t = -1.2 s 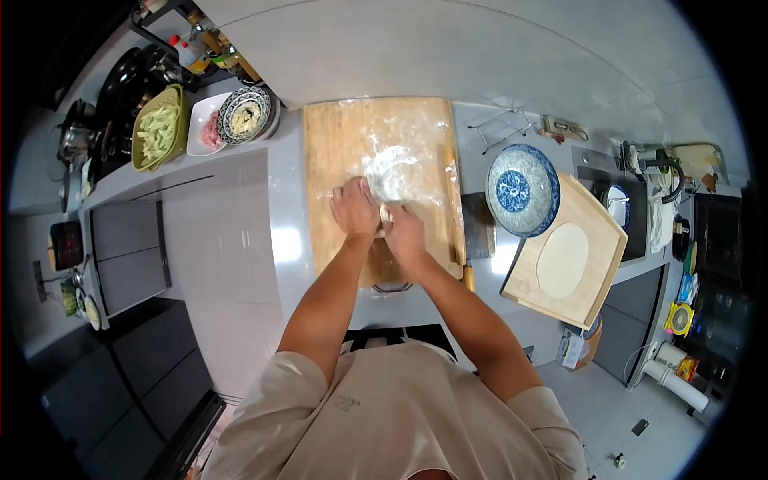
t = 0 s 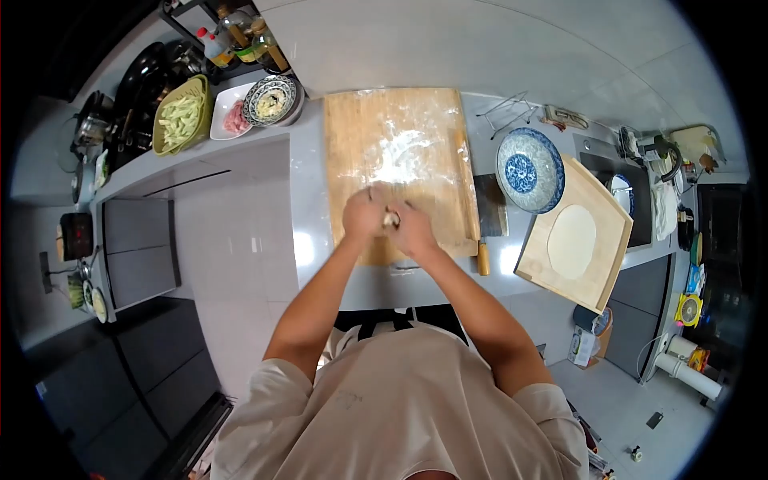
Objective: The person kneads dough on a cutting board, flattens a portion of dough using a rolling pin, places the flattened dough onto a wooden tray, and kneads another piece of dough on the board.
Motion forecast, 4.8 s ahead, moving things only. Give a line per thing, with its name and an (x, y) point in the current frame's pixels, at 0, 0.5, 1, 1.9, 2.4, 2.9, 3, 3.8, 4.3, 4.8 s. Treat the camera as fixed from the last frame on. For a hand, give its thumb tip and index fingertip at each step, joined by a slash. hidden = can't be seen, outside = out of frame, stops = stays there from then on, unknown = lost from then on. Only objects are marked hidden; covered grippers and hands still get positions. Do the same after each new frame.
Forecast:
small lump of white dough: (388, 220) (398, 207) (387, 220) (374, 207) (366, 165) (380, 196) (381, 185) (392, 215) (384, 219) (398, 206)
left hand: (377, 189)/(379, 199) (392, 180)/(385, 183) (377, 201)/(375, 206) (360, 189)/(362, 193) (351, 141)/(348, 148) (371, 176)/(367, 176) (374, 167)/(369, 167) (388, 194)/(384, 192) (377, 182)/(383, 197) (389, 180)/(385, 180)
right hand: (389, 223)/(391, 209) (399, 212)/(404, 201) (390, 233)/(392, 211) (379, 220)/(380, 197) (370, 163)/(370, 158) (379, 205)/(384, 190) (382, 194)/(387, 183) (392, 225)/(398, 213) (387, 229)/(390, 207) (398, 216)/(403, 205)

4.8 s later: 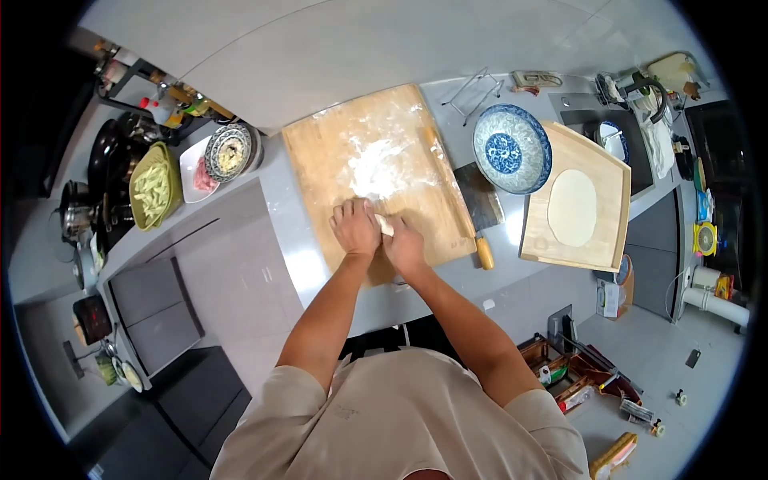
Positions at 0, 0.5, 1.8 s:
small lump of white dough: (383, 224) (373, 232) (400, 243)
left hand: (367, 201)/(363, 202) (358, 213)/(356, 222) (391, 225)/(386, 223)
right hand: (386, 234)/(388, 221) (407, 212)/(416, 187) (403, 252)/(405, 234)

